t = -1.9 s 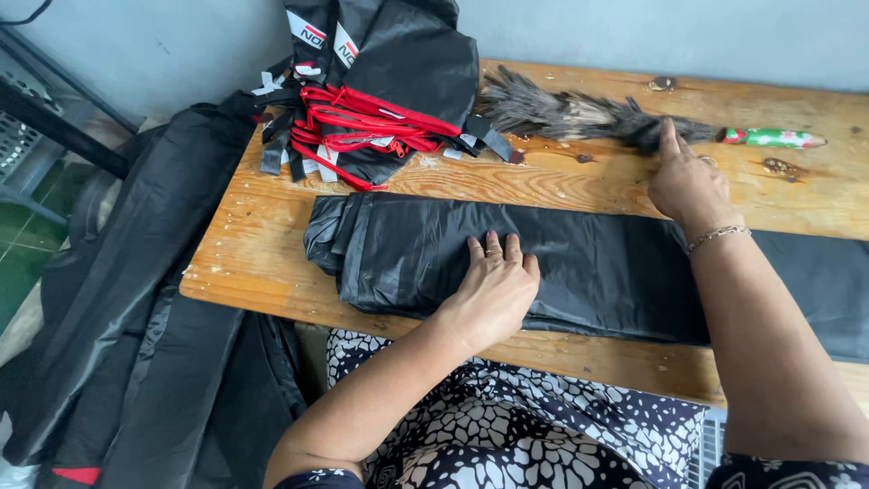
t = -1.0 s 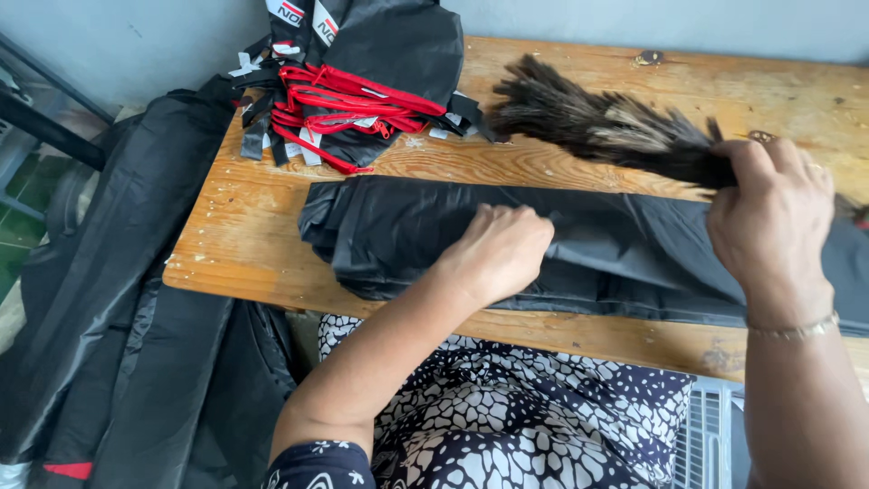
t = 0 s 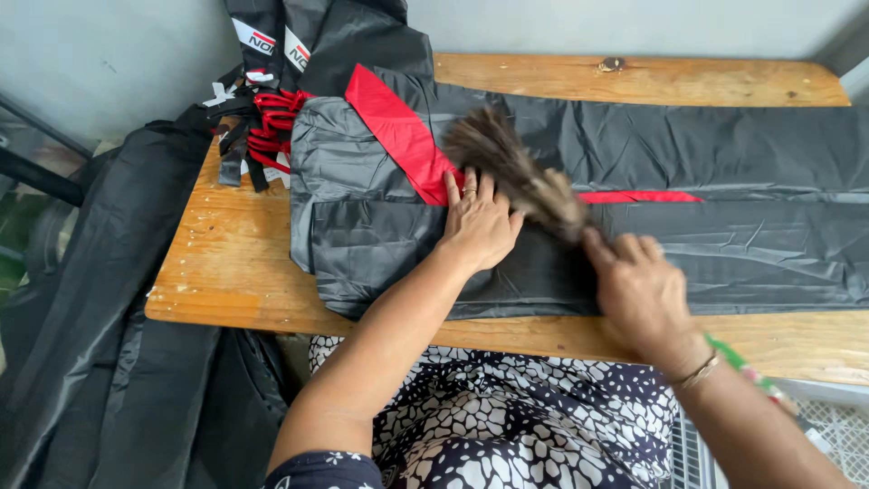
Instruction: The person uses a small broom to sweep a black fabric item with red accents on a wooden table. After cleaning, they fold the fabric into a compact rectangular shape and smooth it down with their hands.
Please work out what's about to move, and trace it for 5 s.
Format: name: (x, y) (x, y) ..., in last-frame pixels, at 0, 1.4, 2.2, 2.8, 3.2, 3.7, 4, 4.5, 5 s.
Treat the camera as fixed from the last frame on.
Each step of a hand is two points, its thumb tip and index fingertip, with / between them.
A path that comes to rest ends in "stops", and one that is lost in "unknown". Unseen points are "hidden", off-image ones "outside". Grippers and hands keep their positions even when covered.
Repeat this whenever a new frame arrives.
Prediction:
feather duster with green handle: (559, 211) (705, 161) (514, 185) (541, 190) (702, 177) (554, 155) (522, 174) (549, 174) (600, 177)
black fabric garment with red stripes: (611, 211) (593, 211) (596, 212) (598, 208) (598, 211) (604, 168) (601, 197) (608, 208) (565, 211)
left hand: (521, 216)/(502, 197) (524, 197)/(498, 193) (462, 177)/(439, 145) (455, 184)/(439, 152) (453, 181)/(441, 156) (486, 174)/(474, 172) (473, 174)/(464, 120) (473, 184)/(462, 141) (471, 181)/(462, 147)
right hand: (606, 271)/(587, 239) (712, 195)/(711, 201) (541, 238)/(536, 222) (562, 236)/(564, 231) (718, 235)/(709, 226) (587, 210)/(577, 188) (550, 226)/(546, 210) (558, 230)/(560, 216) (602, 240)/(600, 231)

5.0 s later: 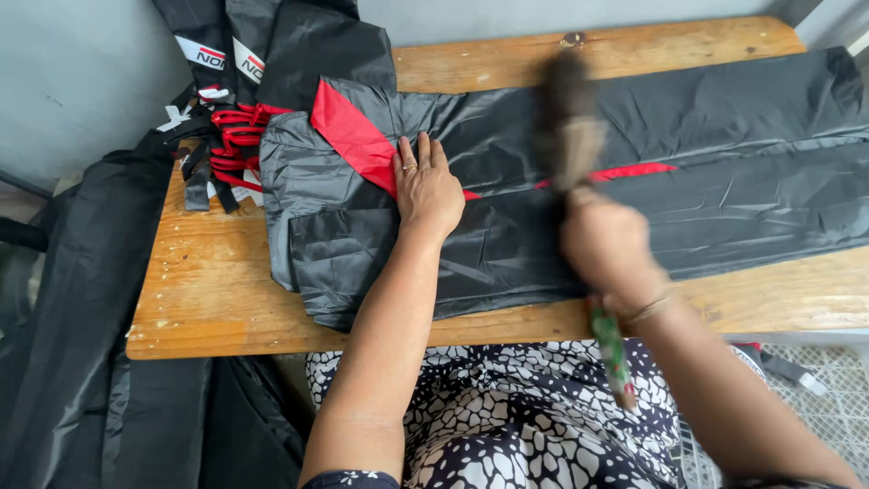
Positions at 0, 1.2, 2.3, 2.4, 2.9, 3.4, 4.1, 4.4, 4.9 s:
feather duster with green handle: (573, 159) (666, 133) (492, 170) (448, 195) (645, 148) (560, 162) (655, 160) (631, 159) (585, 180)
black fabric garment with red stripes: (543, 197) (564, 198) (584, 196) (586, 193) (581, 197) (596, 186) (585, 199) (580, 207) (556, 228)
left hand: (446, 178)/(433, 144) (440, 179)/(440, 160) (417, 213)/(412, 215) (422, 213)/(413, 212) (429, 219)/(409, 187) (429, 220)/(413, 194) (429, 218)/(410, 212) (442, 232)/(417, 209) (472, 286)/(456, 236)
right hand: (583, 221)/(580, 213) (656, 186)/(657, 185) (500, 232)/(497, 220) (459, 249)/(452, 229) (629, 197)/(634, 198) (564, 213)/(561, 210) (648, 218)/(636, 200) (631, 219)/(627, 185) (602, 243)/(612, 235)

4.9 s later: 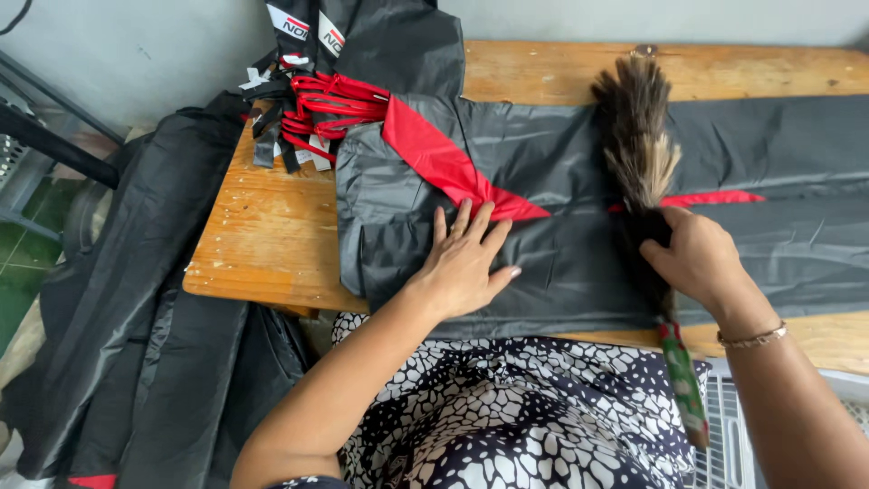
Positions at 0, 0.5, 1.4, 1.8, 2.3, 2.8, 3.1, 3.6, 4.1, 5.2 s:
feather duster with green handle: (644, 183) (610, 213) (595, 217) (591, 212) (560, 216) (532, 211) (576, 212) (587, 230) (673, 230) (668, 233)
black fabric garment with red stripes: (611, 224) (610, 288) (604, 277) (596, 279) (600, 266) (580, 267) (586, 269) (592, 274) (615, 268) (556, 264)
left hand: (517, 269)/(507, 220) (488, 284)/(482, 231) (419, 192)/(416, 173) (548, 257)/(515, 209) (539, 262)/(526, 230) (545, 262)/(503, 250) (543, 265)/(503, 221) (522, 254)/(496, 222) (561, 224)/(520, 174) (548, 218)/(515, 168)
right hand: (652, 247)/(662, 242) (642, 278)/(633, 246) (627, 276)/(622, 243) (626, 265)/(616, 236) (630, 238)/(602, 218) (595, 243)/(570, 224) (621, 266)/(605, 236) (617, 286)/(612, 260) (704, 291)/(694, 273) (698, 295)/(689, 276)

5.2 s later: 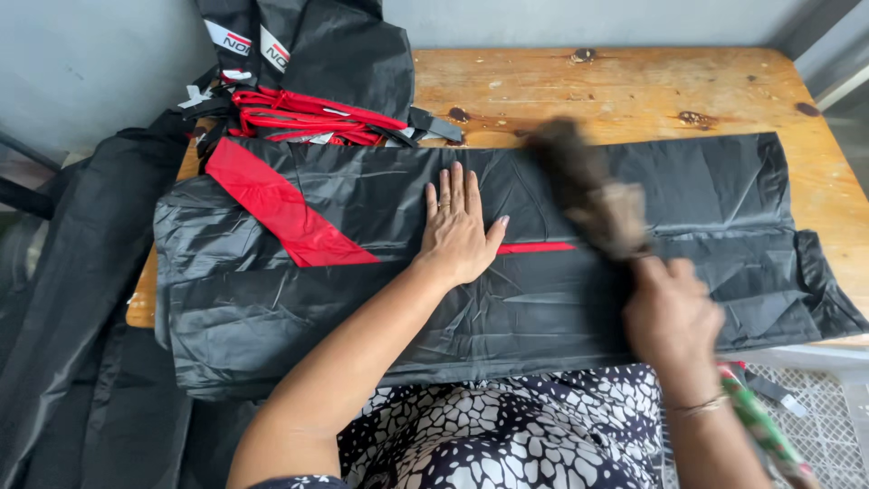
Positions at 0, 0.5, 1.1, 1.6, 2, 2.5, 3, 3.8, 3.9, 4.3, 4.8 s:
feather duster with green handle: (618, 227) (530, 238) (518, 248) (582, 221) (644, 202) (548, 223) (556, 225) (617, 210) (602, 220) (594, 223) (555, 231)
black fabric garment with red stripes: (516, 265) (503, 276) (498, 280) (499, 263) (501, 264) (505, 264) (506, 265) (571, 254) (567, 252) (559, 255) (551, 270)
left hand: (505, 220)/(469, 173) (506, 209)/(459, 166) (509, 210)/(459, 165) (501, 199)/(454, 161) (492, 196)/(450, 161) (492, 196)/(450, 162) (512, 214)/(467, 180) (565, 188)/(523, 162) (559, 166)/(541, 161) (500, 252)/(472, 210) (492, 250)/(461, 211)
right hand: (650, 285)/(640, 266) (564, 284)/(553, 267) (550, 300)/(536, 276) (608, 270)/(601, 266) (663, 259)/(658, 240) (595, 272)/(577, 250) (593, 274)/(580, 255) (645, 265)/(638, 242) (634, 274)/(626, 249) (626, 272)/(619, 274) (582, 280)/(581, 272)

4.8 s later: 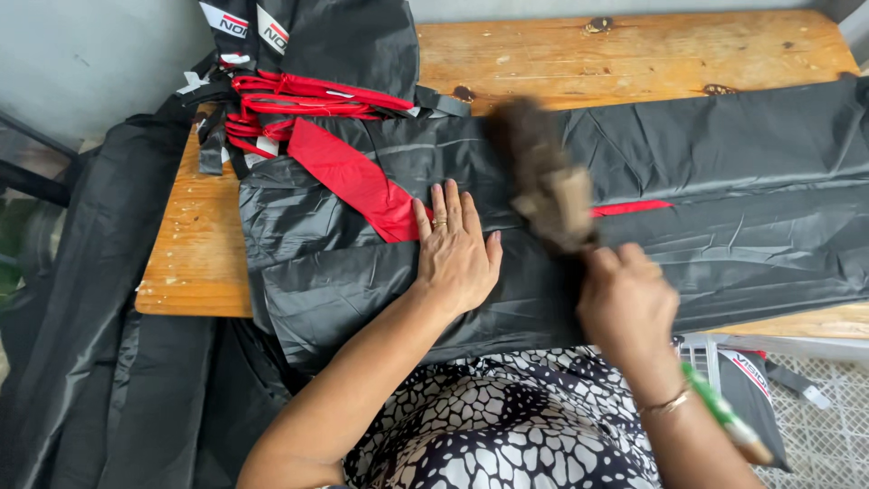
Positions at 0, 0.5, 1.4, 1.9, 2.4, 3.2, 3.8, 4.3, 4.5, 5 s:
feather duster with green handle: (562, 217) (718, 190) (584, 194) (691, 175) (543, 191) (697, 157) (628, 161) (713, 221) (570, 259) (577, 242)
black fabric garment with red stripes: (557, 258) (571, 231) (565, 240) (569, 231) (556, 238) (571, 230) (568, 231) (563, 230) (577, 217) (588, 204)
left hand: (495, 238)/(464, 197) (498, 236)/(465, 194) (499, 239)/(467, 198) (496, 242)/(467, 195) (492, 243)/(461, 185) (497, 239)/(473, 192) (506, 238)/(474, 187) (523, 256)/(518, 217) (520, 254)/(506, 235) (523, 257)/(514, 217)
right hand: (590, 268)/(590, 260) (725, 247)/(728, 242) (610, 254)/(608, 249) (701, 229)/(704, 220) (588, 244)/(574, 231) (706, 222)/(700, 212) (667, 234)/(654, 197) (739, 286)/(711, 239) (623, 335)/(584, 277) (622, 303)/(584, 261)

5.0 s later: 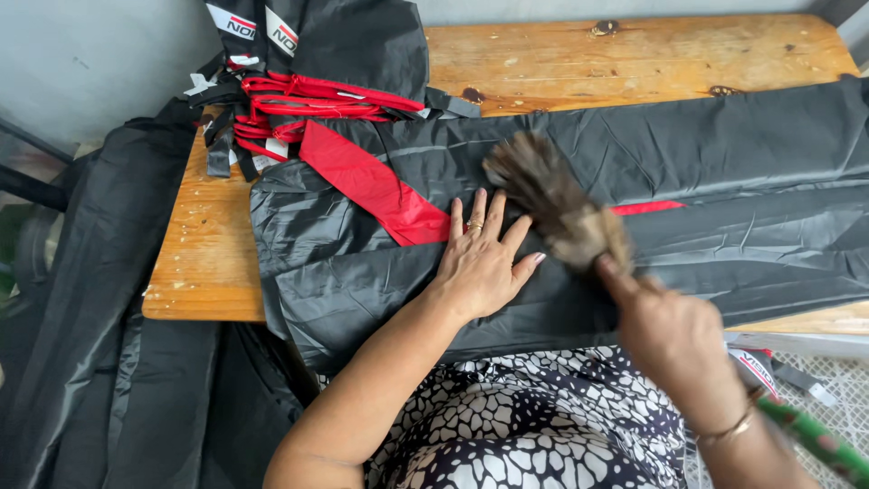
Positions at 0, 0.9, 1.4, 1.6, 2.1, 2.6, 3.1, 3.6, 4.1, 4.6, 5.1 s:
feather duster with green handle: (593, 242) (589, 200) (598, 218) (676, 218) (717, 206) (584, 233) (557, 229) (565, 219) (720, 186) (634, 211) (582, 265)
black fabric garment with red stripes: (604, 204) (579, 248) (568, 256) (530, 260) (551, 253) (544, 268) (541, 276) (546, 266) (541, 247) (524, 248) (515, 265)
left hand: (539, 257)/(529, 217) (542, 256)/(529, 216) (516, 278)/(509, 234) (450, 277)/(448, 242) (550, 233)/(520, 184) (541, 242)/(515, 194) (535, 241)/(515, 189) (538, 241)/(514, 194) (540, 222)/(511, 187) (459, 175)/(452, 129) (475, 150)/(464, 131)
right hand: (640, 302)/(601, 260) (630, 263)/(600, 228) (638, 288)/(604, 243) (690, 275)/(679, 234) (739, 271)/(716, 233) (621, 296)/(587, 254) (585, 297)/(559, 256) (591, 281)/(567, 240) (735, 247)/(714, 213) (659, 270)/(649, 231) (631, 325)/(608, 282)

